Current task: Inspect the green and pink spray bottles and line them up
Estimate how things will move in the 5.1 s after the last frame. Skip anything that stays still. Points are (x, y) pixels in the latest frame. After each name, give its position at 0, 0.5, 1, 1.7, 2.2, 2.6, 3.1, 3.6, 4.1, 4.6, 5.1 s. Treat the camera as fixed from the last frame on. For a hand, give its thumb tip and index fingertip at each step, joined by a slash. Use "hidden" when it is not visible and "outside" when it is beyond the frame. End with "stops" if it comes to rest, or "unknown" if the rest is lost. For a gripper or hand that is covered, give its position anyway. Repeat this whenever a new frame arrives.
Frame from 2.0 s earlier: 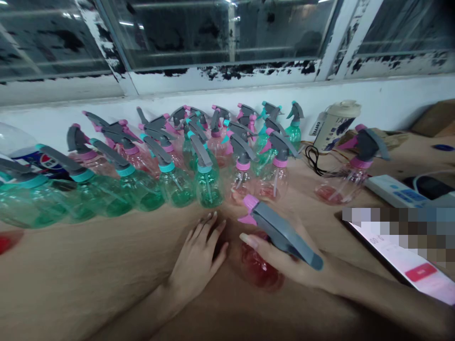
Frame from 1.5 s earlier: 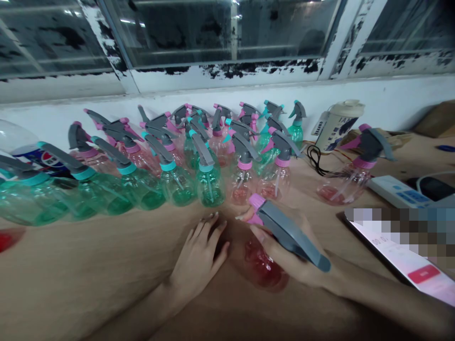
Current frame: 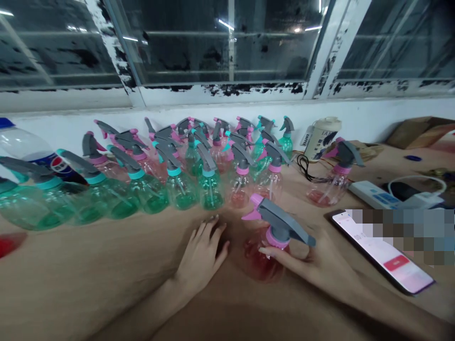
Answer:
pink spray bottle with darker base: (270, 242) (316, 201) (303, 178) stops
pale pink spray bottle: (334, 178) (334, 178) (334, 178) (334, 178) (334, 176) (373, 189) (271, 237) (257, 240) (255, 237) (260, 228) (261, 225)
right hand: (267, 252)/(269, 238) (317, 197)/(316, 198) (301, 171)/(307, 175) (324, 182)/(323, 177) (329, 175)/(332, 172) (364, 192)/(362, 185) (268, 255)/(270, 236) (252, 255)/(251, 203) (250, 231)/(244, 218) (251, 219)/(253, 216) (250, 217)/(257, 219)

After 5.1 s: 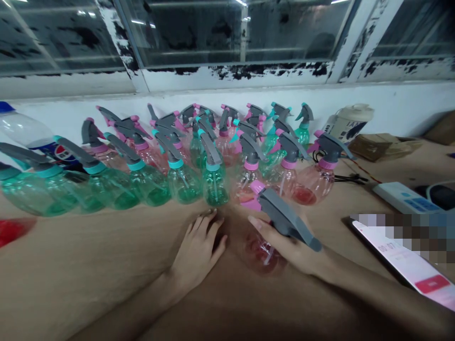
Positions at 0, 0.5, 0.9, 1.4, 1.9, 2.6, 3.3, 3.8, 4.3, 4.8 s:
right hand: (256, 221)/(265, 225) (260, 224)/(258, 221) (250, 225)/(252, 216) (254, 225)/(259, 225) (254, 227)/(257, 220) (255, 220)/(257, 217) (254, 222)/(267, 225) (252, 222)/(256, 216) (259, 222)/(269, 227) (262, 224)/(266, 224)

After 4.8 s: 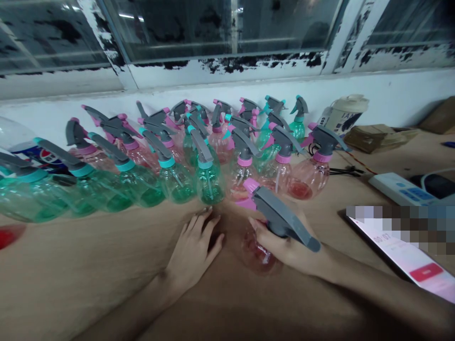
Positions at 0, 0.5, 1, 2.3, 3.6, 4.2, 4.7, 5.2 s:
pale pink spray bottle: (267, 237) (267, 237) (266, 237) (267, 237) (266, 239) (270, 239) (290, 231) (381, 163)
right hand: (255, 222)/(258, 222) (245, 224)/(260, 225) (247, 223)/(266, 231) (246, 224)/(249, 216) (249, 224)/(247, 215) (243, 259)/(263, 189) (285, 233)/(292, 221) (386, 151)/(386, 148)

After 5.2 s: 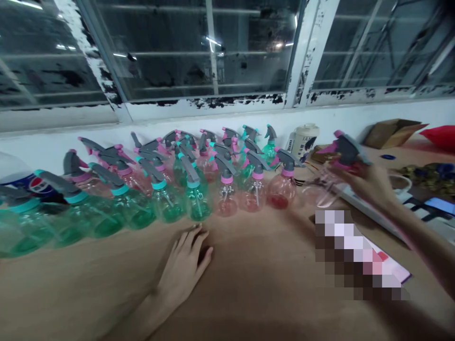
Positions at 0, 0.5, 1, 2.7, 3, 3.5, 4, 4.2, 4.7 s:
pale pink spray bottle: (331, 175) (311, 177) stops
green spray bottle: hidden hidden hidden outside (134, 276) (247, 241) (243, 238) (242, 236) (246, 236)
left hand: (209, 247)/(209, 235) (209, 247)/(208, 234) (205, 248)/(206, 234) outside (152, 282)/(137, 259) (263, 270)/(238, 234) (226, 261)/(226, 241) (220, 254)/(221, 244) (218, 251)/(221, 245)
right hand: (331, 166)/(334, 164) (307, 170)/(312, 173) (333, 209)/(342, 194) (219, 283)/(216, 274) (217, 273)/(218, 222) (227, 240)/(231, 207) unknown

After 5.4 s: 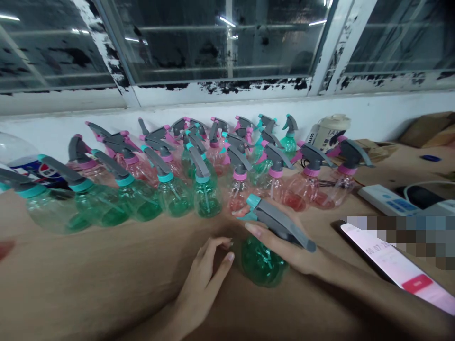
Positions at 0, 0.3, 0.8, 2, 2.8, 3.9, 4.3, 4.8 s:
left hand: (228, 256)/(231, 247) (228, 257)/(231, 247) (228, 258)/(232, 248) (229, 261)/(233, 244) (237, 275)/(238, 246) (237, 275)/(239, 248) stops
right hand: (250, 231)/(240, 217) (249, 232)/(244, 218) (251, 225)/(247, 217) (249, 225)/(249, 226) (251, 225)/(242, 210) (251, 226)/(249, 225) stops

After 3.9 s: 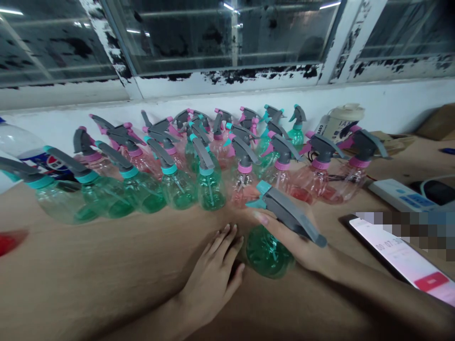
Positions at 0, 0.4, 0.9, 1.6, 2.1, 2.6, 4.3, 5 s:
green spray bottle: (273, 238) (273, 239) (273, 240) (273, 239) (274, 245) (251, 268) hidden outside
left hand: (240, 266)/(243, 240) (240, 266)/(243, 242) (240, 266)/(244, 243) (240, 266)/(244, 242) (244, 276)/(244, 240) (261, 313)/(241, 246) unknown
right hand: (256, 218)/(254, 217) (256, 216)/(254, 213) (256, 217)/(255, 216) (255, 218)/(251, 208) (255, 228)/(252, 215) (226, 268)/(231, 237) (204, 280)/(203, 261) (201, 275)/(203, 260)

